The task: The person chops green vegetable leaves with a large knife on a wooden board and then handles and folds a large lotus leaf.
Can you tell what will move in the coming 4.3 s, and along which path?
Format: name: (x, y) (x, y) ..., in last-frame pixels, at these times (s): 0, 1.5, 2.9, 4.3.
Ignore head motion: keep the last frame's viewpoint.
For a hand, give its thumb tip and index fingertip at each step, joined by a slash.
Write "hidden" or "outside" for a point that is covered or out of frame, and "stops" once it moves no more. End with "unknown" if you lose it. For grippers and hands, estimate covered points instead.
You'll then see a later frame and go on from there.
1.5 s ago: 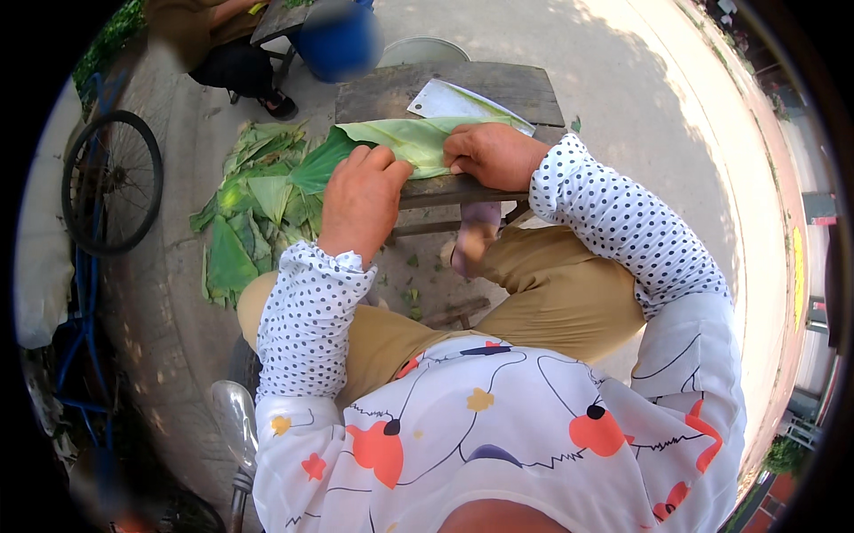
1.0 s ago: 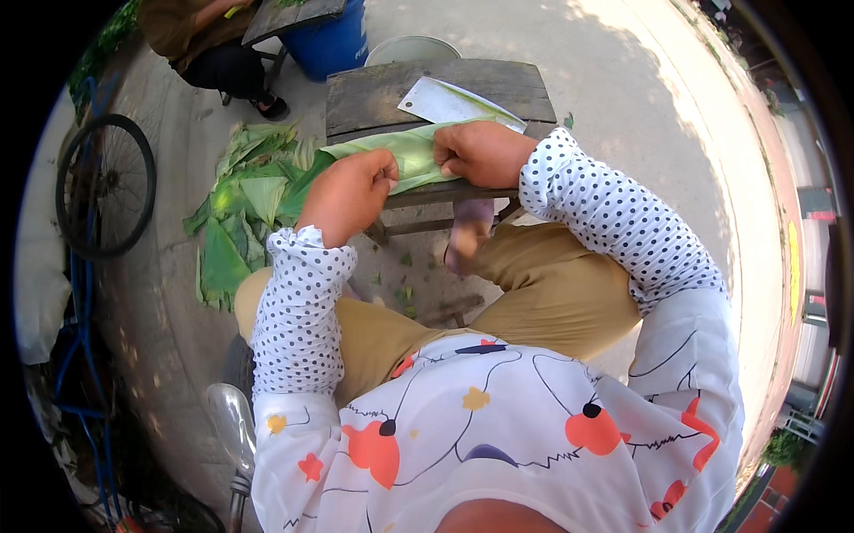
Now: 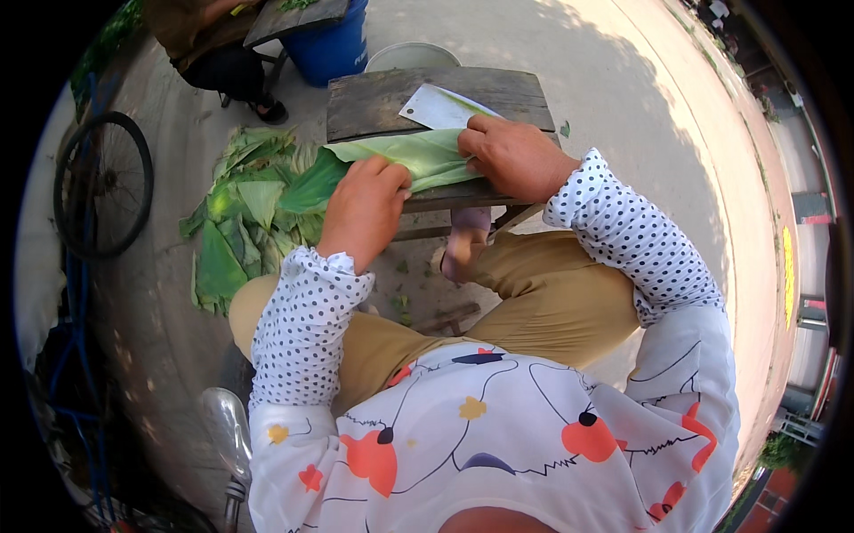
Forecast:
large green lotus leaf: (407, 159) (391, 147) (401, 171) (401, 174)
left hand: (402, 194)/(403, 183) (427, 182)/(432, 175) (374, 197)/(375, 190) (372, 199)/(370, 188)
right hand: (475, 171)/(471, 155) (458, 168)/(443, 153) (459, 178)/(453, 171) (457, 185)/(453, 176)

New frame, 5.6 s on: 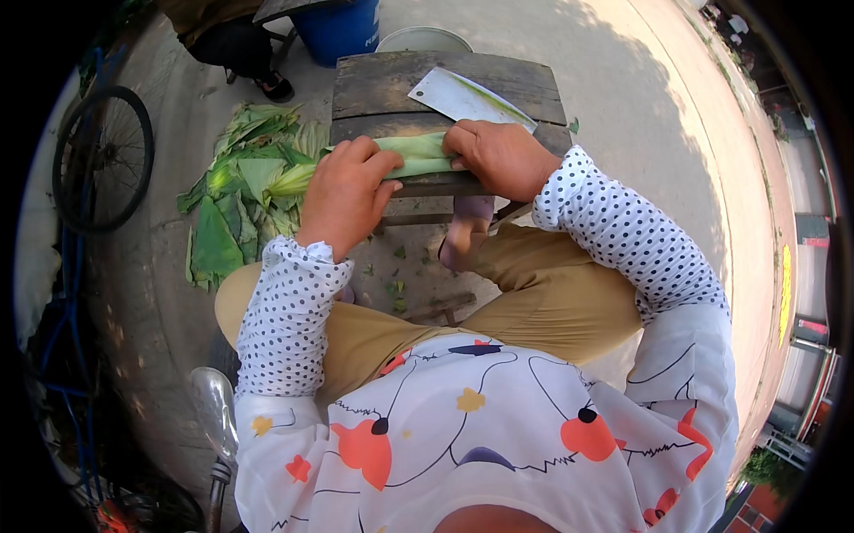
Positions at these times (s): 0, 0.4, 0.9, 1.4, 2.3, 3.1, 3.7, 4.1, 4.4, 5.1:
large green lotus leaf: (411, 156) (411, 154) (411, 165) (407, 160) (404, 168) (406, 158) (428, 162) (418, 161) (416, 157) (405, 155)
left hand: (388, 180)/(395, 165) (389, 174)/(392, 166) (383, 172)/(376, 167) (387, 166)/(383, 156) (378, 170)/(376, 161) (387, 171)/(386, 159) (417, 171)/(417, 164) (406, 166)/(406, 161) (399, 163)/(399, 157) (390, 163)/(389, 156)
right hand: (463, 167)/(458, 155) (458, 173)/(453, 160) (453, 170)/(451, 162) (459, 169)/(452, 157) (448, 161)/(450, 153) (447, 162)/(446, 150) (524, 121)/(521, 101) (513, 172)/(510, 137) (508, 170)/(503, 136) (498, 165)/(500, 141)

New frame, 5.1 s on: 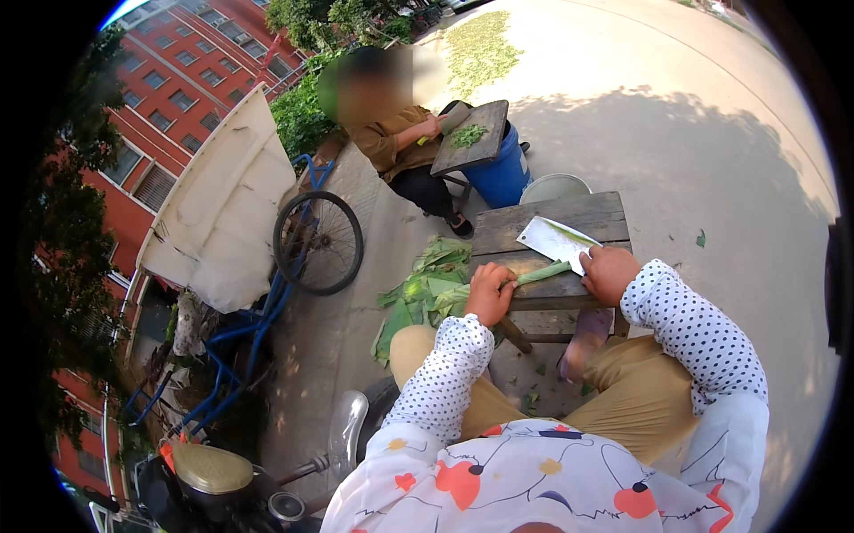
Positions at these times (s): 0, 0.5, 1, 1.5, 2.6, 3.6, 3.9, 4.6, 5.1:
large green lotus leaf: (522, 278) (516, 277) (517, 280) (521, 281) (524, 280) (508, 282) (463, 297) (523, 280) (522, 277)
steel cleaver with black handle: (560, 243) (559, 242) (561, 243) (562, 244) (563, 241) (528, 273) (522, 272) (527, 275) (511, 257)
right hand: (586, 282)/(588, 263) (585, 280)/(589, 262) (591, 286)/(597, 266) (593, 289)/(602, 270) (594, 281)/(602, 265) (584, 342)/(559, 282) (583, 344)/(556, 282) (587, 347)/(554, 288) (556, 336)/(539, 271)

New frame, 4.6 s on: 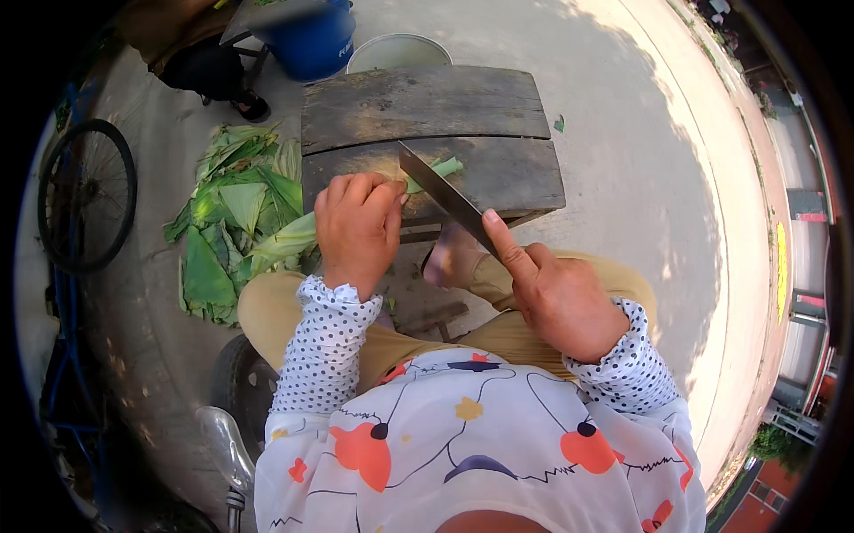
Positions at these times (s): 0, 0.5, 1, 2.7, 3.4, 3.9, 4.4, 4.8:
large green lotus leaf: (407, 188) (404, 184) (405, 181) (383, 150) (371, 212) (374, 229) (374, 258) (390, 188)
steel cleaver with black handle: (444, 195) (405, 162) (473, 78) (460, 113) stops
left hand: (400, 198)/(402, 186) (396, 194)/(397, 185) (397, 193)/(397, 185) (359, 155)/(360, 148) (343, 168)/(354, 152) (337, 190)/(349, 166) (369, 231)/(375, 216) (377, 192)/(375, 182)
right hand: (529, 283)/(492, 215) (477, 268)/(454, 184) (519, 148)/(510, 100) (409, 146)/(407, 140) (384, 159)/(380, 149) (382, 186)/(380, 170) (401, 201)/(412, 179) (423, 198)/(397, 159)

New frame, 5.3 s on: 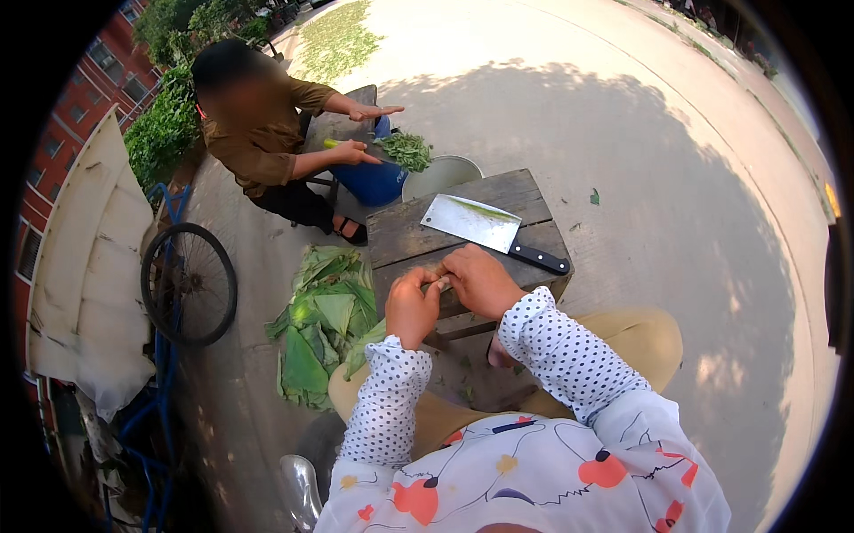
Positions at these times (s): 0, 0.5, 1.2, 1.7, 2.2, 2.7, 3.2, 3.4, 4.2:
large green lotus leaf: (376, 334) (385, 332) (394, 333) (406, 324) (400, 329) stops
steel cleaver with black handle: (475, 221) (475, 221) (465, 218) (460, 183) (473, 262) (474, 282) (444, 265) (450, 258) (443, 259)
left hand: (440, 282)/(432, 282) (440, 288)/(440, 279) (443, 288)/(445, 280) (457, 276)/(457, 267) (451, 282)/(452, 276) stops
right hand: (449, 279)/(446, 276) (452, 277)/(447, 273) (516, 253)/(503, 233) (522, 229)/(528, 221) (544, 305)/(517, 265) (559, 333)/(511, 289) (525, 317)/(477, 271) (532, 308)/(484, 261) (522, 305)/(476, 260)

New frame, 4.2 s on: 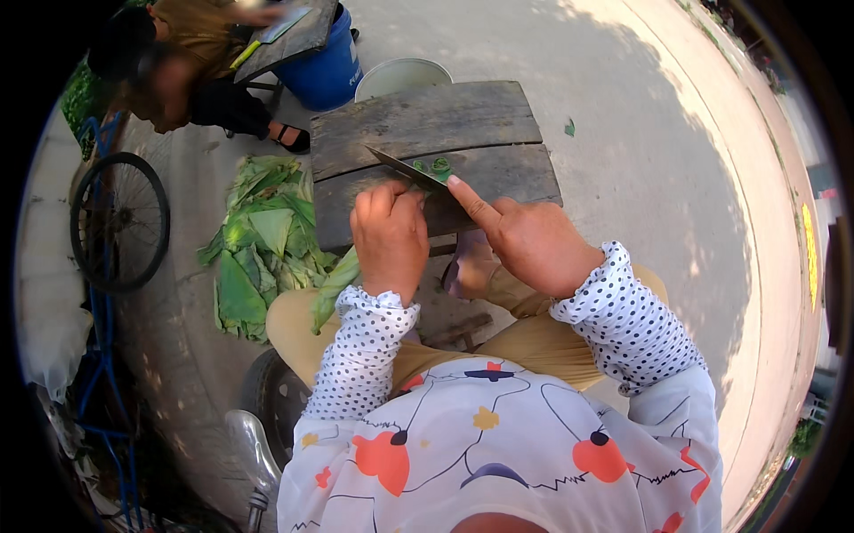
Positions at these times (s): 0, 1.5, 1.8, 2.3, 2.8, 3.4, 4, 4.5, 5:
steel cleaver with black handle: (414, 173) (418, 188) (421, 167) (412, 189) (444, 166) (424, 176) (442, 187) (423, 160) (427, 187)
right hand: (507, 239)/(458, 178) (516, 257)/(461, 196) (500, 227)/(459, 166) (511, 252)/(459, 195) (521, 222)/(482, 163) (517, 241)/(468, 179) (542, 248)/(494, 193) (496, 210)/(456, 152) (525, 254)/(474, 194)

